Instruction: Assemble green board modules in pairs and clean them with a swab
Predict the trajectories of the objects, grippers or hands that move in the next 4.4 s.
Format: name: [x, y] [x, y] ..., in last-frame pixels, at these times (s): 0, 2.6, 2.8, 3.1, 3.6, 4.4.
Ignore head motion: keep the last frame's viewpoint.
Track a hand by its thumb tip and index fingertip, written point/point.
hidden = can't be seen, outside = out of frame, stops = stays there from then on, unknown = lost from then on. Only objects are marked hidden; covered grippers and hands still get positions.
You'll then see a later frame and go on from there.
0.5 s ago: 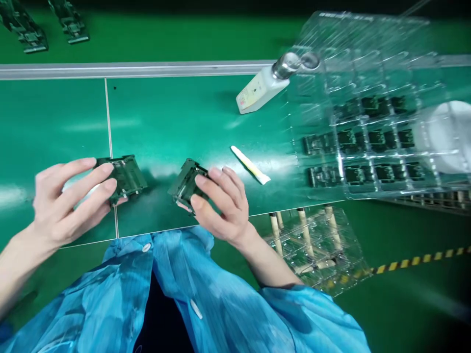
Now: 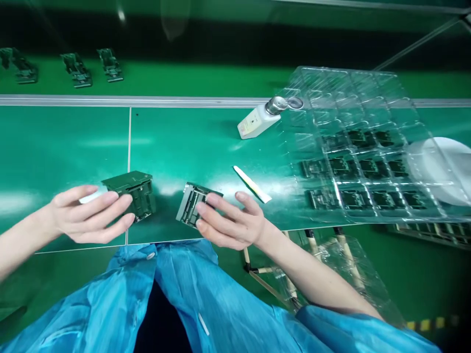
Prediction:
green board module: [77, 71] [77, 71] [77, 71] [77, 71] [104, 127] [144, 211]
green board module: [110, 65] [110, 65] [110, 65] [110, 65] [134, 63] [174, 204]
left hand: [122, 198]/[105, 184] [171, 204]/[171, 182] [143, 147]/[138, 135] [106, 55]/[87, 43] [142, 63]/[127, 58] [151, 217]/[134, 177]

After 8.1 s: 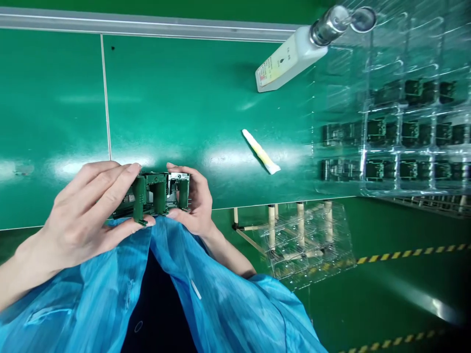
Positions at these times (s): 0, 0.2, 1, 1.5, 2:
green board module: [143, 195] [139, 194] [130, 193] [113, 175] hidden
green board module: [178, 191] [174, 192] [163, 193] [184, 175] [205, 173]
left hand: [150, 222]/[142, 165] [144, 219]/[141, 168] [135, 211]/[127, 172] [86, 182]/[77, 180] unknown
right hand: [165, 218]/[180, 168] [161, 218]/[178, 170] [152, 214]/[164, 173] [177, 197]/[174, 195] [194, 201]/[210, 184]

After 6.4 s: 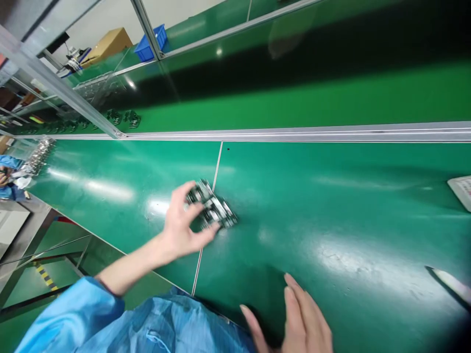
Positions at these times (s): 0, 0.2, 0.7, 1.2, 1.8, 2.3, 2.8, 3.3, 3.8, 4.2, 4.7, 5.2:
green board module: [201, 198] [222, 249] [219, 274] [222, 277] [221, 281] [208, 284] [208, 283] [224, 307] [219, 302] [221, 303] [219, 299] [217, 297]
green board module: [221, 213] [245, 277] [261, 300] [260, 296] [259, 303] [236, 316] [235, 316] [268, 332] [259, 329] [263, 335] [259, 331] [256, 327]
left hand: [219, 220]/[205, 203] [249, 302]/[233, 257] [211, 271]/[221, 239] [227, 274]/[229, 265] [206, 305]/[215, 246] [208, 316]/[214, 260] [208, 315]/[214, 260] [213, 334]/[233, 284] [207, 326]/[224, 279] [209, 327]/[224, 276] [208, 320]/[222, 270] [209, 319]/[222, 266]
right hand: [248, 300]/[288, 284] [225, 294]/[267, 274] [251, 312]/[286, 284] [247, 308]/[280, 281] [245, 317]/[277, 289] [232, 331]/[245, 286] [227, 335]/[236, 286] [246, 350]/[279, 298] [234, 344]/[274, 302] [239, 352]/[279, 311] [237, 346]/[269, 304] [234, 341]/[262, 299]

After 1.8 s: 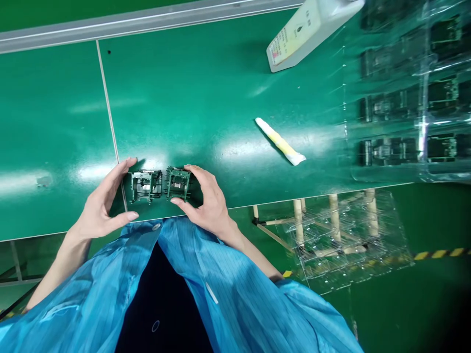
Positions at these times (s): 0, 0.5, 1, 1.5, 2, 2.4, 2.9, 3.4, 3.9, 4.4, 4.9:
green board module: [146, 185] [132, 192] [131, 192] [140, 197] [139, 197] [141, 197] [140, 196] [141, 196] [141, 197] [142, 200] [143, 185]
green board module: [177, 183] [153, 197] [151, 197] [178, 192] [173, 196] [174, 196] [172, 196] [172, 196] [172, 197] [173, 200] [168, 184]
left hand: [141, 209]/[129, 159] [139, 213]/[132, 172] [138, 213]/[132, 172] [144, 220]/[132, 172] [141, 219]/[130, 175] [142, 220]/[131, 173] [141, 216]/[131, 171] [142, 215]/[134, 170] [143, 215]/[135, 172] [143, 219]/[138, 175] [150, 203]/[139, 158]
right hand: [171, 197]/[185, 165] [152, 208]/[151, 170] [149, 213]/[141, 174] [166, 212]/[180, 166] [161, 215]/[175, 170] [162, 217]/[177, 172] [161, 215]/[172, 173] [160, 214]/[170, 175] [159, 216]/[169, 176] [159, 222]/[169, 177] [160, 200]/[166, 164]

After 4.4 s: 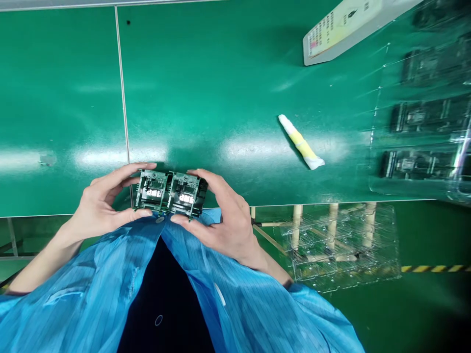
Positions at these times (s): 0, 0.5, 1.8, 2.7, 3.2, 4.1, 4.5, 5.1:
green board module: [152, 190] [153, 175] [159, 181] stops
green board module: [187, 194] [180, 176] stops
yellow and white swab: [301, 143] [301, 143] [208, 180] [209, 178] [246, 183] [208, 174] [207, 173] [237, 180]
left hand: [152, 210]/[152, 164] [159, 195]/[152, 146] [174, 198]/[181, 166] [174, 199]/[181, 165] [175, 191]/[178, 162] [174, 190]/[179, 162] [174, 190]/[179, 162] [173, 189]/[183, 160]
right hand: [170, 215]/[187, 169] [170, 192]/[180, 155] [209, 181]/[203, 177] [209, 178]/[200, 176] [244, 186]/[240, 183] [210, 173]/[200, 174] [209, 173]/[201, 172] [238, 182]/[235, 179]

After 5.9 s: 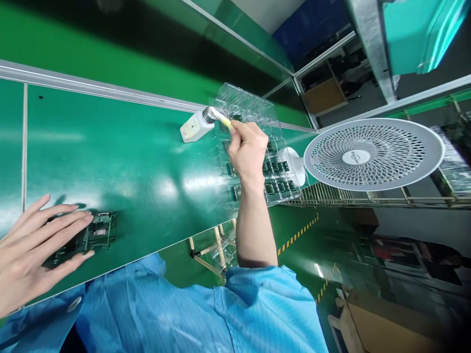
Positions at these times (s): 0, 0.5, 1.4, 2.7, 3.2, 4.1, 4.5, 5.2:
yellow and white swab: [227, 123] [233, 125] [236, 116] [229, 129] [164, 223] [124, 221] [127, 221] [130, 225]
left hand: [83, 247]/[90, 217] [84, 241]/[93, 214] [85, 242]/[91, 214] [89, 243]/[95, 213] [88, 238]/[97, 212] [89, 239]/[98, 211] [88, 238]/[95, 212] [92, 241]/[100, 214]
right hand: [232, 128]/[223, 123] [236, 128]/[230, 124] [242, 119]/[235, 124] [231, 130]/[226, 128] [169, 224]/[159, 220] [135, 222]/[122, 218] [141, 223]/[124, 223] [143, 227]/[133, 222]

